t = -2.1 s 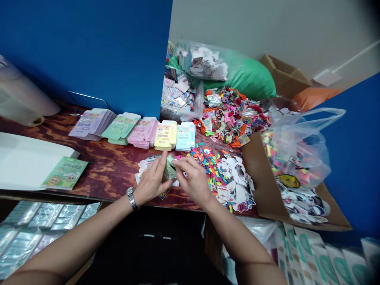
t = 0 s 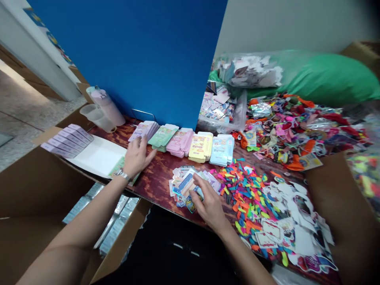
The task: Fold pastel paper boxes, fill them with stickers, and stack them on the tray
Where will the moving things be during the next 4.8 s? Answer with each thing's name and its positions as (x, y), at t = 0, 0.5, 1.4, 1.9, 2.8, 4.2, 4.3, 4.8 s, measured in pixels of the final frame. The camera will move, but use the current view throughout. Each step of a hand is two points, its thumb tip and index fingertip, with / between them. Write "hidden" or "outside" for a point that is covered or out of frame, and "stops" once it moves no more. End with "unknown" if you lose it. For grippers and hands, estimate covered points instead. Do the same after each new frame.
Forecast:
green paper box: (150, 173) (133, 173) stops
green paper box: (161, 136) (168, 133) (193, 162) (203, 173) hidden (191, 175) (191, 175) (203, 177)
blue striped card: (186, 184) (186, 184) hidden hidden hidden (207, 173) (206, 170) (215, 174)
left hand: (157, 151)/(147, 136) (175, 138)/(164, 128) (195, 173)/(188, 151) (201, 184)/(204, 165) (195, 179)/(197, 153) (195, 183)/(191, 164) (196, 185)/(192, 166) (202, 186)/(202, 165)
right hand: (193, 192)/(194, 174) (199, 195)/(201, 178) (200, 174)/(204, 158) (215, 174)/(210, 164) (197, 184)/(197, 166) (215, 176)/(209, 166) (210, 177)/(204, 166) (213, 181)/(208, 174)

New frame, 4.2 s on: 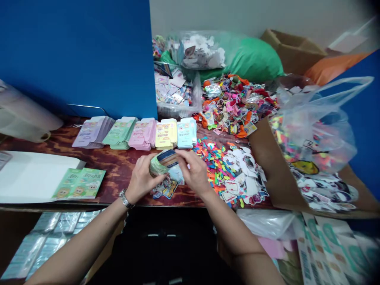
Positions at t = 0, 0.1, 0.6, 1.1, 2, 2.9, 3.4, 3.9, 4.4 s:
green paper box: (159, 165) (158, 164) (169, 164) (173, 167) (173, 167) (186, 166) (187, 175) (188, 182) (179, 179)
blue striped card: (168, 158) (166, 156) (175, 158) (175, 164) (174, 164) hidden hidden hidden hidden
white printed sticker: hidden hidden hidden (231, 184) (235, 168) (194, 165) hidden hidden hidden
left hand: (164, 171)/(156, 154) (166, 172)/(158, 156) (172, 172)/(167, 152) (176, 176)/(172, 153) (175, 176)/(171, 153) (184, 175)/(184, 153) (186, 183)/(184, 160) (187, 190)/(186, 166) (183, 188)/(176, 165)
right hand: (179, 159)/(172, 151) (175, 161)/(168, 152) (180, 164)/(174, 159) (232, 187)/(233, 178) (239, 163)/(238, 162) (199, 164)/(199, 165) (190, 172)/(190, 171) (198, 180)/(192, 172) (199, 170)/(195, 160)

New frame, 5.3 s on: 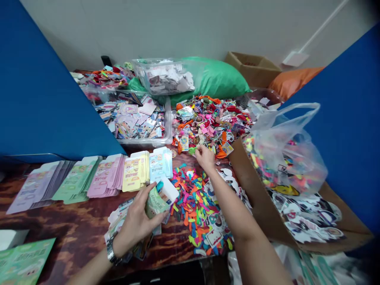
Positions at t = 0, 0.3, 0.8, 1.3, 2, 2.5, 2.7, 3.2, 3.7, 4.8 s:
green paper box: (159, 199) (168, 182) (159, 192) (152, 191) (148, 193) (147, 192) (147, 191) (144, 200) (141, 202) (134, 208)
green plastic trinket: (193, 151) (195, 155) (164, 187) (156, 193) (147, 200) hidden hidden hidden hidden hidden
orange trinket with black tip: hidden hidden hidden (176, 147) (178, 149) (174, 167) (167, 172) (139, 189) (146, 191) hidden
left hand: (164, 209)/(157, 185) (173, 193)/(163, 173) (165, 200)/(156, 180) (158, 201)/(148, 181) (154, 204)/(141, 181) unknown
right hand: (196, 151)/(195, 153) (200, 152)/(200, 151) (174, 190)/(169, 183) (170, 188)/(164, 181) (180, 148)/(179, 140) (183, 167)/(178, 165) (178, 177)/(174, 172) (158, 199)/(147, 193) (150, 206)/(150, 195) (153, 199)/(144, 196)

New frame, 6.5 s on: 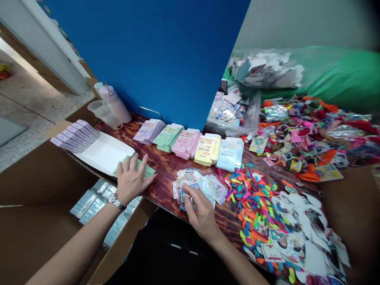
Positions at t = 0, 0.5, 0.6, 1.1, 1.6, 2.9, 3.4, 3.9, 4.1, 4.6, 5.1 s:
green paper box: (166, 135) (172, 133) (173, 132) (177, 134) (205, 178) (202, 195) (199, 198) (201, 187) (199, 187) (207, 194) (207, 194)
shiny pale blue card: (208, 188) (208, 188) (208, 188) hidden hidden hidden (207, 184) (226, 186) (228, 186) (217, 188) (209, 189)
left hand: (155, 173)/(148, 154) (178, 137)/(170, 127) (178, 137)/(171, 128) (184, 145)/(169, 122) (201, 186)/(206, 166) (213, 214)/(197, 164) (199, 208)/(198, 180) (201, 196)/(197, 178) (200, 196)/(196, 179) (207, 202)/(206, 184) (208, 204)/(205, 178)
right hand: (187, 198)/(182, 186) (197, 204)/(192, 194) (198, 205)/(192, 194) (204, 196)/(200, 182) (213, 185)/(209, 172) (226, 184)/(223, 174) (207, 192)/(215, 186) (242, 192)/(233, 183) (242, 190)/(233, 181) (201, 204)/(206, 180) (284, 212)/(293, 205)

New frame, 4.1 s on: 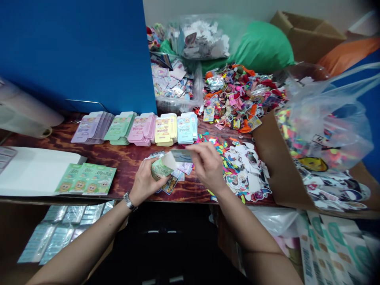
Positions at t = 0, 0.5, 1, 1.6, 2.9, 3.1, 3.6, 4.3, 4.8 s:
green paper box: (163, 166) (168, 170) (170, 169) (170, 169) (181, 162) (181, 164) (179, 162) (182, 164) (174, 164)
shiny pale blue card: (182, 155) (177, 161) (174, 165) (173, 165) hidden hidden hidden hidden hidden
white and pink sticker: hidden hidden hidden (233, 147) (191, 158) hidden hidden hidden hidden
small clear pink trinket: hidden hidden hidden hidden hidden hidden (221, 124) (227, 115) (209, 126)
left hand: (167, 175)/(158, 160) (173, 177)/(169, 162) (175, 178)/(167, 157) (174, 178)/(166, 156) (182, 171)/(178, 151) (181, 173)/(178, 152) (180, 170)/(175, 149) (182, 172)/(177, 151) (176, 173)/(169, 155)
right hand: (192, 154)/(183, 149) (164, 181)/(164, 158) (233, 160)/(238, 153) (229, 149)/(231, 146) (194, 162)/(197, 165) (188, 163)/(184, 162) (225, 124)/(226, 119) (233, 110)/(233, 113) (210, 124)/(212, 124)

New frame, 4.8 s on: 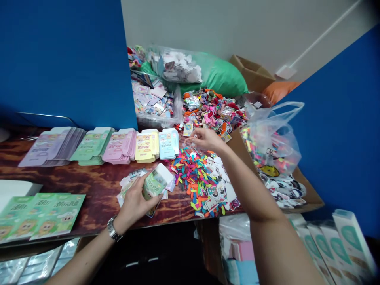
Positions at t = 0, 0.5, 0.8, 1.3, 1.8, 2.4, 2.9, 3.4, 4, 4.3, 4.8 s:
green paper box: (156, 182) (155, 187) (154, 187) (157, 179) (148, 182) (146, 186) (145, 192) (140, 192) (126, 197) (77, 204) (55, 224)
small clear pink trinket: (189, 142) (196, 143) (196, 144) (183, 142) (153, 173) hidden hidden hidden hidden hidden hidden
left hand: (159, 191)/(151, 173) (158, 196)/(150, 175) (157, 197)/(149, 176) (162, 190)/(154, 171) (157, 190)/(147, 170) (157, 193)/(147, 169) (156, 194)/(140, 167) (149, 195)/(133, 169) (142, 200)/(133, 175) (99, 207)/(82, 185) (97, 163)/(75, 146)
right hand: (190, 140)/(192, 140) (193, 149)/(197, 148) (192, 146)/(194, 144) (184, 142)/(186, 142) (155, 171)/(154, 171) (162, 180)/(153, 177) (157, 181)/(151, 179) (154, 188)/(146, 173) (143, 197)/(138, 179) (129, 205)/(121, 187) (132, 214)/(120, 200)

